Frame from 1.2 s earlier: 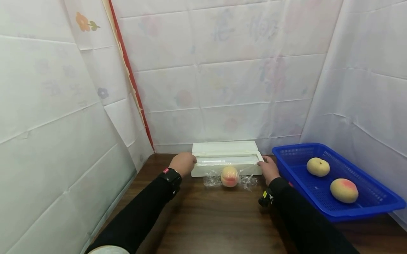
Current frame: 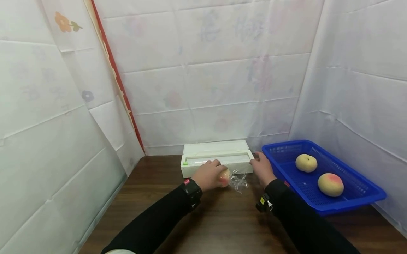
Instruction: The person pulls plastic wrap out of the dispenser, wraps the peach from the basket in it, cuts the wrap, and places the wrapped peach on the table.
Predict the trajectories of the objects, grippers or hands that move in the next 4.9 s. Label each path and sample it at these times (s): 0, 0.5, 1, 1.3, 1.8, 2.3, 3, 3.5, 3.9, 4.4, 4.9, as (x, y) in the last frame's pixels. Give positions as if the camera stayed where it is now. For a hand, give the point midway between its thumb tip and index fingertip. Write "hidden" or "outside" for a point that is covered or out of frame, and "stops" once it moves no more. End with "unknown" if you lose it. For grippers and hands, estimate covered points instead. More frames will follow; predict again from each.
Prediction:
yellow-pink peach: (223, 176) (224, 176) (224, 180) (224, 183) (225, 185) (224, 189) (224, 193) (226, 193) (227, 194) (225, 196) (227, 193)
clear plastic wrap sheet: (235, 181) (235, 180) (235, 183) (233, 184) (232, 183) (232, 187) (230, 191) (231, 191) (232, 191) (232, 192) (235, 192)
left hand: (221, 178) (218, 177) (219, 182) (220, 184) (222, 188) (222, 193) (222, 194) (224, 196) (223, 197) (221, 194) (227, 196)
right hand: (249, 157) (239, 163) (238, 167) (232, 173) (224, 184) (221, 188) (221, 191) (223, 190) (225, 189) (225, 191) (224, 194)

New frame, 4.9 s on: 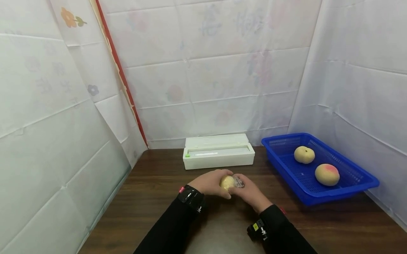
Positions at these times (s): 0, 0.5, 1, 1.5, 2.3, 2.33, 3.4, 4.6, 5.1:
yellow-pink peach: (228, 184) (227, 185) (230, 186) (219, 174) (220, 166) (222, 166) (232, 181) (232, 174) (228, 147)
clear plastic wrap sheet: (235, 183) (236, 183) (235, 181) (227, 174) (230, 159) (231, 160) (244, 177) (242, 170) (229, 147)
left hand: (227, 186) (226, 189) (228, 188) (215, 176) (219, 163) (220, 162) (232, 177) (232, 171) (221, 149)
right hand: (225, 184) (227, 182) (227, 181) (229, 181) (237, 166) (236, 166) (232, 176) (235, 169) (226, 150)

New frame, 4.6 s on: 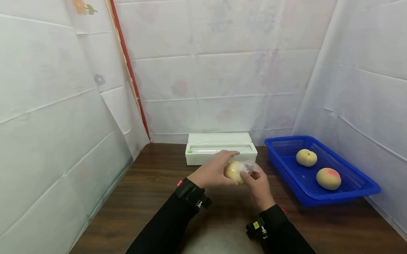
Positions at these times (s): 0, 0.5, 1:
yellow-pink peach: (235, 171) (233, 145) (229, 140)
clear plastic wrap sheet: (245, 169) (234, 145) (232, 135)
left hand: (234, 169) (225, 146) (224, 140)
right hand: (237, 167) (230, 148) (230, 144)

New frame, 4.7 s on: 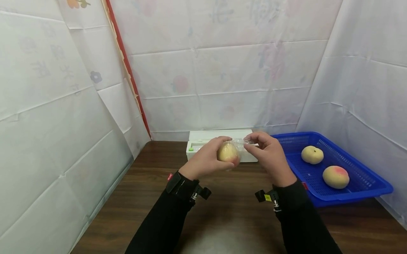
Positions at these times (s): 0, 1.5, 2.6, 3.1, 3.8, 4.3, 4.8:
yellow-pink peach: (228, 154) (223, 147) (223, 142) (232, 142) (234, 141) (230, 140) (232, 145)
clear plastic wrap sheet: (238, 146) (228, 149) (225, 143) (232, 143) (234, 142) (230, 140) (232, 145)
left hand: (229, 152) (227, 144) (219, 136) (226, 139) (224, 134) (223, 137) (230, 143)
right hand: (240, 143) (225, 152) (228, 146) (230, 136) stops

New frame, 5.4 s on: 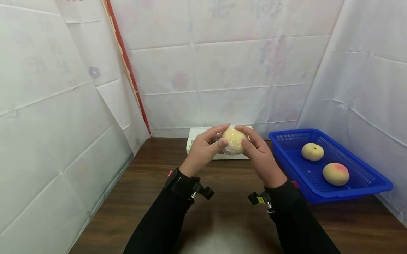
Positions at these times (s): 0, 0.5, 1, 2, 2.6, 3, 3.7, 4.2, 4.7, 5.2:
yellow-pink peach: (234, 140) (237, 139) (234, 139) (233, 150) (232, 144) (230, 144) (228, 142) (229, 143) (238, 140) (236, 142)
clear plastic wrap sheet: (233, 140) (235, 139) (234, 138) (235, 150) (234, 144) (232, 144) (229, 142) (231, 143) (238, 139) (236, 142)
left hand: (224, 133) (224, 132) (227, 136) (238, 147) (233, 142) (231, 143) (226, 137) (225, 135) (237, 134) (231, 132)
right hand: (234, 133) (231, 137) (232, 136) (234, 137) (235, 133) (233, 135) (226, 137) (225, 136) (235, 130) (232, 131)

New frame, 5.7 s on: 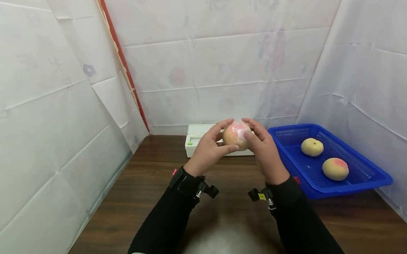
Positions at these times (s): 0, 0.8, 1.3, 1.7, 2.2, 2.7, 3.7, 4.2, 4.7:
yellow-pink peach: (237, 135) (233, 138) (228, 151) (225, 164) (225, 171) (225, 175) stops
clear plastic wrap sheet: (237, 134) (235, 136) (229, 150) (227, 162) (226, 170) (225, 173) stops
left hand: (232, 134) (228, 135) (223, 149) (222, 163) (221, 169) (220, 175) stops
right hand: (239, 125) (231, 132) (224, 145) (223, 159) (222, 167) (222, 171) stops

